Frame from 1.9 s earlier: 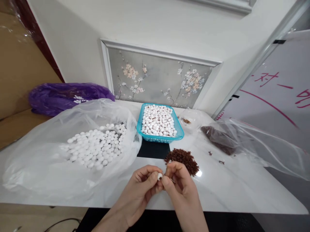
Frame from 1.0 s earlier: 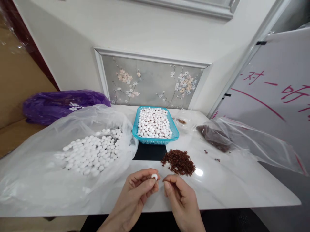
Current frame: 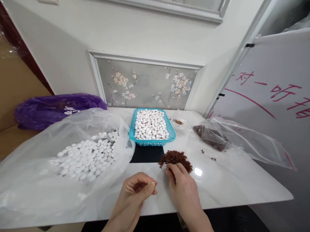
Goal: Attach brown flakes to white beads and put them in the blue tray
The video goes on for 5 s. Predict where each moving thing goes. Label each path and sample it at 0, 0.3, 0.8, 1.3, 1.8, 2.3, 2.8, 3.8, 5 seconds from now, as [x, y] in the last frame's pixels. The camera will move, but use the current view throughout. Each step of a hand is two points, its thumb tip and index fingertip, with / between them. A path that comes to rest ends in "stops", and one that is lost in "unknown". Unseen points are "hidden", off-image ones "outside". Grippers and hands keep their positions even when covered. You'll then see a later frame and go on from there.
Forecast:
white bead: [154, 184] [152, 171] hidden hidden hidden hidden hidden hidden hidden
white bead: hidden hidden hidden hidden [138, 177] [147, 180] stops
brown flake: hidden hidden hidden hidden [165, 175] [151, 182] [149, 183] [148, 182] [147, 181]
left hand: [155, 183]/[154, 185] [154, 168]/[156, 167] [143, 141]/[147, 133] [89, 158]/[91, 156] [138, 172]/[143, 174] [146, 177]/[148, 175] [146, 177]/[147, 181] [146, 176]/[148, 178] [152, 183]/[150, 176]
right hand: [170, 170]/[167, 169] [168, 169]/[167, 171] [172, 174]/[169, 167] [170, 174]/[165, 171] [167, 176]/[165, 174] [155, 181]/[152, 187] [152, 183]/[150, 191] [154, 178]/[155, 178] [164, 169]/[160, 168]

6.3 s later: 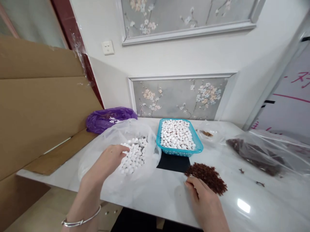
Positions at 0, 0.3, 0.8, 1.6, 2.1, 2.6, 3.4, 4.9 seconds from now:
white bead: hidden hidden [174, 175] [178, 180] [178, 180] [176, 178] [176, 182] hidden
brown flake: hidden hidden [188, 182] [180, 183] [179, 183] [176, 181] hidden hidden
left hand: [127, 154]/[133, 152] [126, 157]/[131, 157] [176, 175]/[177, 173] [178, 177]/[179, 180] [179, 179]/[180, 180] [176, 175]/[179, 178] [182, 185]/[179, 181] [177, 140]/[182, 134]
right hand: [189, 182]/[186, 183] [190, 182]/[185, 179] [190, 182]/[188, 186] [183, 183]/[183, 192] [182, 182]/[182, 191] [185, 178]/[186, 184] [196, 198]/[196, 209] [188, 185]/[182, 179]

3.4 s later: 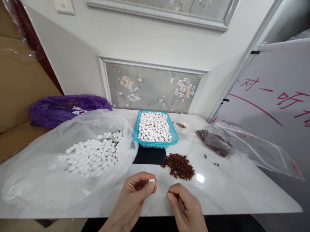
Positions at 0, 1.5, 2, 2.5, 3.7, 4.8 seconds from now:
brown flake: hidden hidden hidden hidden [153, 181] [147, 185]
left hand: [157, 184]/[155, 179] [154, 136]/[160, 129] [84, 142]/[92, 141] [107, 137]/[107, 132] [145, 177]/[146, 172] [144, 179]/[145, 176]
right hand: [170, 193]/[170, 203] [163, 179]/[158, 174] [158, 180]/[155, 180] [156, 181]/[154, 181] [158, 180]/[156, 176] [150, 186]/[149, 193]

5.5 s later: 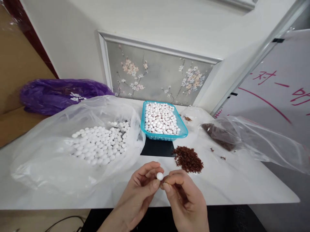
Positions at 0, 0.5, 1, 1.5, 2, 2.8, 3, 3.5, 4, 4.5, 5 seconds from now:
white bead: [160, 176] [158, 176] [158, 177] [160, 178] [159, 170] [159, 172] [158, 166] hidden hidden hidden hidden
brown flake: [162, 182] [161, 181] [161, 183] [160, 177] [159, 173] hidden hidden hidden hidden hidden hidden
left hand: [159, 181]/[156, 165] [160, 179]/[158, 172] [159, 179]/[161, 173] [161, 181]/[161, 175] [157, 171]/[159, 165] [162, 171]/[162, 170] [161, 167]/[160, 161] [170, 126]/[169, 122] [133, 122]/[131, 117] unknown
right hand: [167, 185]/[165, 189] [167, 186]/[165, 190] [166, 185]/[164, 191] [164, 183]/[165, 189] [173, 175]/[173, 179] [179, 163]/[175, 161] [176, 162]/[173, 163] [178, 163]/[175, 162] [180, 164]/[175, 162] [180, 163]/[174, 160] [177, 163]/[173, 161]

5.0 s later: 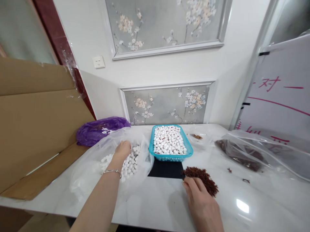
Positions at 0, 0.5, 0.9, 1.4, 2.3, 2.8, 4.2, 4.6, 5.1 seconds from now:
white bead: hidden hidden [152, 141] [166, 186] [164, 188] [165, 189] [164, 188] [166, 183] [166, 188]
brown flake: hidden hidden hidden [176, 187] [167, 191] [167, 191] hidden [166, 186] hidden
right hand: [187, 184]/[185, 182] [186, 185]/[183, 182] [190, 187]/[182, 183] [178, 189]/[176, 190] [173, 191]/[169, 199] [173, 192]/[169, 198] [201, 218]/[197, 227] [189, 176]/[182, 173] [194, 178]/[184, 177]

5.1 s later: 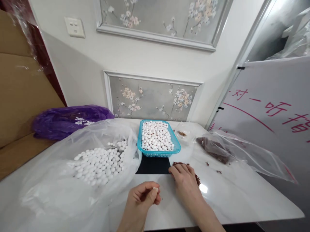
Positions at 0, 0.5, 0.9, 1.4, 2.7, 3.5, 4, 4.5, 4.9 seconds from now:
left hand: [160, 189]/[161, 188] [157, 145]/[163, 140] [114, 165]/[121, 162] [115, 164]/[121, 166] [160, 186]/[160, 182] [160, 188]/[159, 187] [161, 189]/[159, 188] [160, 187]/[160, 188] [162, 191]/[160, 185]
right hand: [179, 174]/[170, 173] [182, 177]/[174, 173] [177, 180]/[173, 180] [181, 179]/[177, 178] [167, 192]/[164, 196] [168, 192]/[165, 199] [168, 191]/[166, 198] [165, 188]/[166, 181] [184, 191]/[181, 189]

